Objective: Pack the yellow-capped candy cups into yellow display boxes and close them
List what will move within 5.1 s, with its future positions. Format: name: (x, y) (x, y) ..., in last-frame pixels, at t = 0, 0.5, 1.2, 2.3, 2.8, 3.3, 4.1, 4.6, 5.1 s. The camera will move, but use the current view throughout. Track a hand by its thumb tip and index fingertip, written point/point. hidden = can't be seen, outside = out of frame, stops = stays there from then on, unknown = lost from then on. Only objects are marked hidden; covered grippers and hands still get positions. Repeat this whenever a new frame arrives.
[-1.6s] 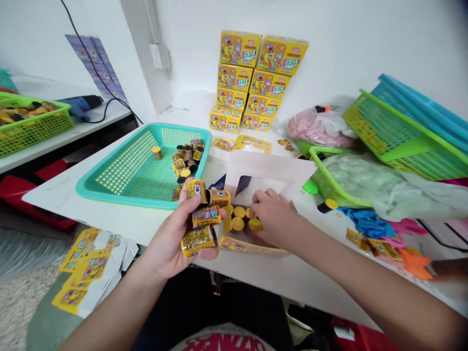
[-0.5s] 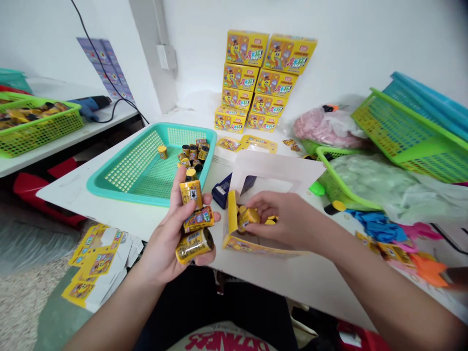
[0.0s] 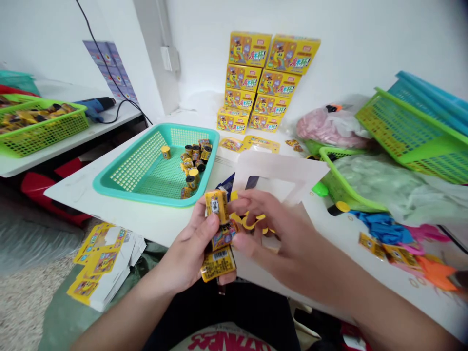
yellow-capped candy cup: (224, 235) (239, 231) hidden hidden hidden hidden hidden hidden hidden
yellow-capped candy cup: (218, 263) (229, 256) (204, 227) hidden hidden hidden hidden hidden hidden
yellow-capped candy cup: (216, 207) (229, 207) (216, 205) (253, 215) (267, 228) (262, 240) stops
left hand: (219, 214)/(222, 191) (230, 215)/(221, 185) (219, 215)/(211, 194) (253, 252)/(202, 198) (186, 195)/(193, 165) (185, 194)/(202, 165) (191, 183)/(205, 168) unknown
right hand: (241, 229)/(236, 199) (242, 233)/(241, 208) (244, 221)/(237, 213) (264, 228)/(252, 207) (269, 239)/(261, 225) (273, 242)/(261, 237) (343, 245)/(337, 245) (363, 254)/(358, 259) (363, 268)/(358, 269)

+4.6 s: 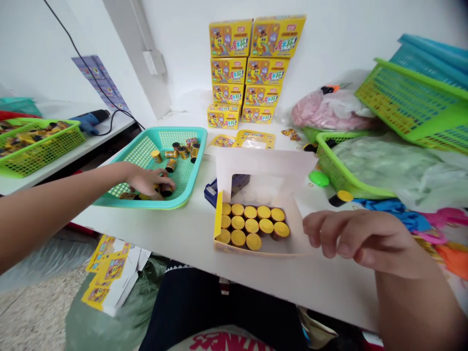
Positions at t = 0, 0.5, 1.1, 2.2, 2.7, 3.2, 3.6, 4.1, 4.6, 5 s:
yellow-capped candy cup: hidden hidden hidden hidden (289, 219) (270, 242) stops
yellow-capped candy cup: hidden hidden hidden (191, 176) (205, 194) (205, 202) (213, 220) (261, 191) (289, 237) (291, 247)
yellow-capped candy cup: hidden hidden hidden hidden hidden hidden hidden (236, 229) (206, 230) (198, 225)
yellow-capped candy cup: hidden hidden hidden hidden (216, 218) (219, 235) (233, 258) (237, 265) (200, 269) (194, 261)
yellow-capped candy cup: hidden hidden hidden (179, 231) (201, 249) (194, 268) (196, 296) (204, 300) (160, 317) (155, 306)
right hand: (354, 254)/(344, 261) (355, 270)/(345, 273) (347, 273)/(343, 277) (264, 234)/(259, 206) (287, 233)/(279, 203) (266, 236)/(265, 233) (242, 232)/(222, 198) (268, 212)/(263, 184) (293, 257)/(279, 240) (300, 248)/(283, 244)

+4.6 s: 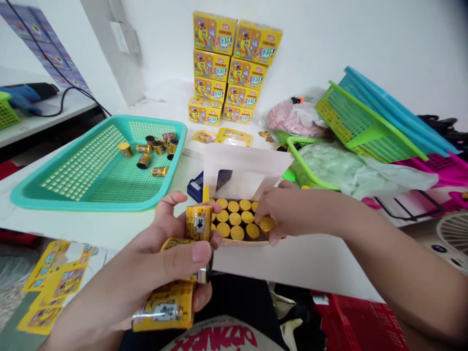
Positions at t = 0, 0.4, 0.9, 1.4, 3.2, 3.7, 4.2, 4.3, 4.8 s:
yellow-capped candy cup: (268, 224) (269, 233) hidden hidden (266, 235) stops
yellow-capped candy cup: (199, 222) (191, 218) (215, 210) (223, 200) (214, 196) stops
yellow-capped candy cup: (186, 263) (180, 256) (206, 237) (187, 225) (225, 197) stops
yellow-capped candy cup: (164, 307) (155, 299) (188, 277) (164, 272) (250, 200) (238, 200) stops
bunch of yellow-capped candy cups: hidden hidden hidden hidden hidden (146, 147) (157, 181) (157, 180) (152, 167)
left hand: (212, 246)/(190, 199) (201, 238)/(184, 198) (227, 225)/(198, 203) (196, 219)/(172, 193) (142, 146)/(134, 121) (166, 140)/(161, 143) (155, 194)/(171, 163) (155, 195)/(170, 165) (155, 183)/(163, 160)
right hand: (271, 241)/(260, 228) (276, 234)/(262, 232) (223, 219)/(209, 198) (231, 205)/(214, 195) (250, 206)/(250, 203) (280, 201)/(280, 192) (284, 212)/(283, 209) (287, 213)/(284, 211) (293, 215)/(289, 213)

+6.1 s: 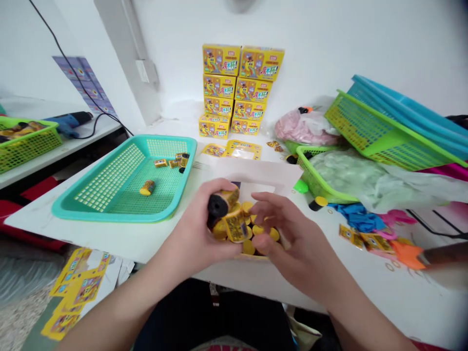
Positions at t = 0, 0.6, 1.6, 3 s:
bunch of yellow-capped candy cups: (227, 214) (217, 201) (251, 233) (261, 223)
left hand: (242, 242)/(233, 192) (227, 205)/(225, 186) (268, 226)/(253, 190) (250, 234)/(262, 220)
right hand: (250, 228)/(253, 198) (282, 224)/(271, 210) (274, 220)/(273, 190) (267, 229)/(260, 220)

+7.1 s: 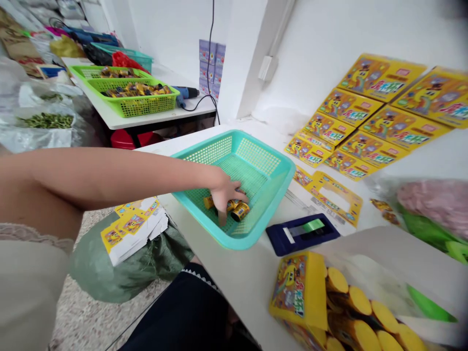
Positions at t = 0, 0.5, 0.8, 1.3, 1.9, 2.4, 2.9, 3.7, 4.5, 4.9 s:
bunch of yellow-capped candy cups: (236, 208) (238, 207) (259, 188) hidden (369, 333) outside outside outside outside outside
left hand: (217, 220)/(247, 204) (227, 218)/(244, 202) (266, 216)/(278, 178) unknown

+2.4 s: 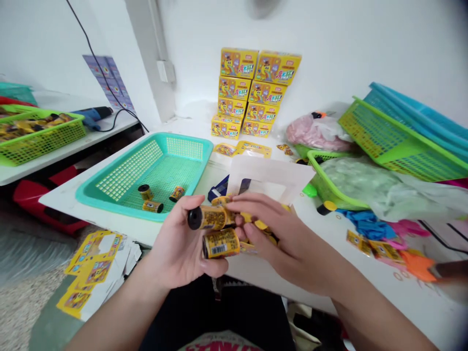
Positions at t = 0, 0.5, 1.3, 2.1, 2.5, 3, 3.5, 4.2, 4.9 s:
bunch of yellow-capped candy cups: (216, 228) (217, 232) (208, 221) (245, 227) (245, 231) hidden hidden hidden hidden
bunch of yellow-capped candy cups: (156, 199) (156, 199) (156, 199) (156, 199) (156, 199) (156, 199) (164, 198) (182, 179) (230, 221)
left hand: (207, 196)/(232, 210) (210, 214)/(225, 199) (216, 236)/(197, 200) (241, 235)/(268, 226) (238, 239)/(261, 237) (251, 259)/(260, 235) (159, 213)/(168, 180) (195, 187)/(200, 170) (227, 189)/(234, 208)
right hand: (249, 224)/(229, 204) (246, 218)/(239, 195) (239, 215)/(227, 200) (256, 236)/(242, 221) (247, 238)/(248, 237) (250, 233)/(249, 237) (288, 233)/(288, 231) (286, 228)/(276, 222) (264, 239)/(281, 244)

